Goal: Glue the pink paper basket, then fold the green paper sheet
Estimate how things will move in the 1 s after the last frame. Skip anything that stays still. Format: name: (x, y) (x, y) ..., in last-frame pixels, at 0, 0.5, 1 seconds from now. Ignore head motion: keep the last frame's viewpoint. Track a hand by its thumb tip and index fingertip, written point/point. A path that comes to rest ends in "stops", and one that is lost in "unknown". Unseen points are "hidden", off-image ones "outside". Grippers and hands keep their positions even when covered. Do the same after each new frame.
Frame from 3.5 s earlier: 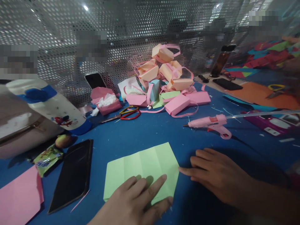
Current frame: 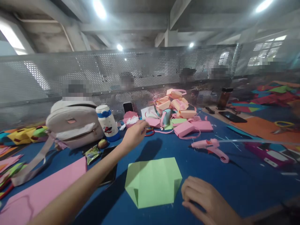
white tissue: (150, 112) (150, 110) (149, 99)
left hand: (147, 128)/(149, 127) (150, 108)/(148, 105) (149, 93)/(147, 93)

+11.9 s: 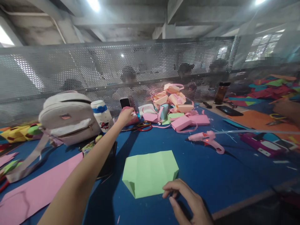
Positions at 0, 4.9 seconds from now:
green paper sheet: (150, 173) (145, 164)
left hand: (138, 114)/(137, 110) (141, 201)/(152, 186)
right hand: (173, 194)/(164, 192) (165, 187)/(156, 169)

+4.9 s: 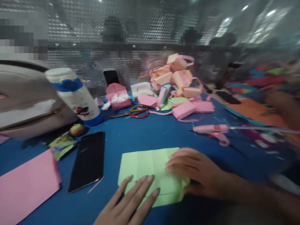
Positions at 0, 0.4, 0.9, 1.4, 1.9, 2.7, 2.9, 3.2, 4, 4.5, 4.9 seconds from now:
left hand: (149, 218)/(159, 195) outside/(165, 203) outside/(186, 213) outside/(184, 217) outside/(186, 212) (174, 210)/(184, 195) (172, 207)/(183, 194) (174, 207)/(183, 191) (174, 214)/(181, 197) (174, 212)/(184, 195) outside/(186, 197)
right hand: (183, 205)/(165, 176) (184, 203)/(183, 195) (184, 197)/(185, 195) (177, 197)/(177, 187) (171, 187)/(174, 174) (192, 191)/(178, 178) (195, 185)/(181, 174) (200, 180)/(185, 169) (193, 212)/(176, 195) (198, 190)/(183, 176) (205, 180)/(190, 170)

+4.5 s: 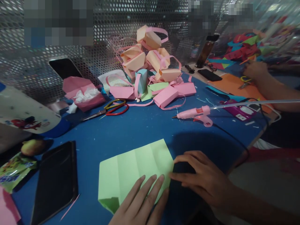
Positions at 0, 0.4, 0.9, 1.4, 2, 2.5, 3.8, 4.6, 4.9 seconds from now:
green paper sheet: (136, 174) (136, 175) (137, 187) (141, 187) (138, 185) (136, 186) (139, 180) (139, 186) (145, 184)
left hand: (160, 213)/(169, 190) outside/(170, 193) (97, 223)/(100, 210) (116, 202)/(112, 214) outside/(126, 206) outside/(127, 217) outside (101, 211)/(114, 196) (101, 208)/(111, 191)
right hand: (183, 181)/(167, 172) (189, 169)/(173, 163) (171, 177)/(165, 173) (161, 170)/(167, 172) (165, 163)/(163, 166) (157, 176)/(158, 175) (113, 207)/(120, 200) (139, 139)/(137, 143) (150, 139)/(143, 141)

